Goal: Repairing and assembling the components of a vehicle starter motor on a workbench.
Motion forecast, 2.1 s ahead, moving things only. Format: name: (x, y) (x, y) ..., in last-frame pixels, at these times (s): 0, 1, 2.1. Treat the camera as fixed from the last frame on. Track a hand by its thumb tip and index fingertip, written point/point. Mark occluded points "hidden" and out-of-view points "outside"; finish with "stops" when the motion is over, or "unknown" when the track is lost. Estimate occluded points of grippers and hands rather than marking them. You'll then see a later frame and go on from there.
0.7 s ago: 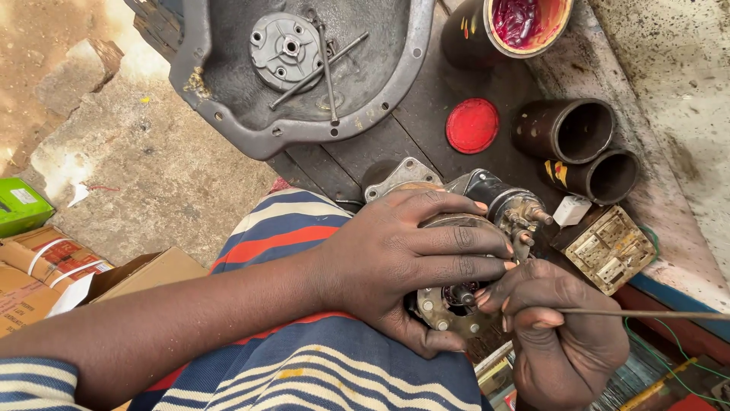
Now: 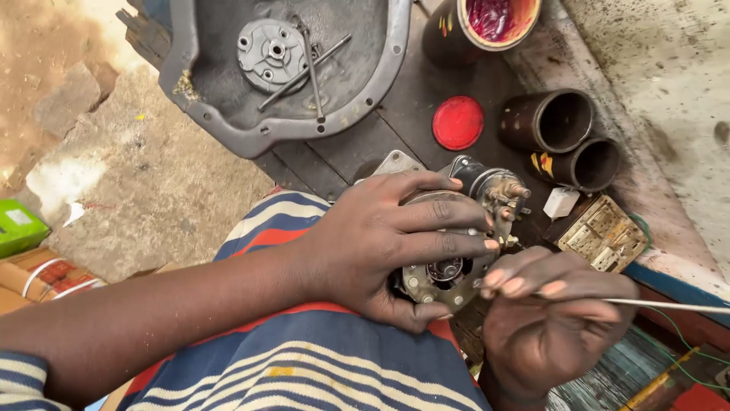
thin metal rod: (622, 301) (559, 322) (535, 327)
starter motor: (445, 240) (460, 255) (482, 320)
left hand: (438, 319)/(483, 247) (437, 319)/(496, 262) (458, 294)/(498, 246)
right hand: (562, 301)/(527, 286) (537, 317)/(550, 295) (426, 346)/(532, 288)

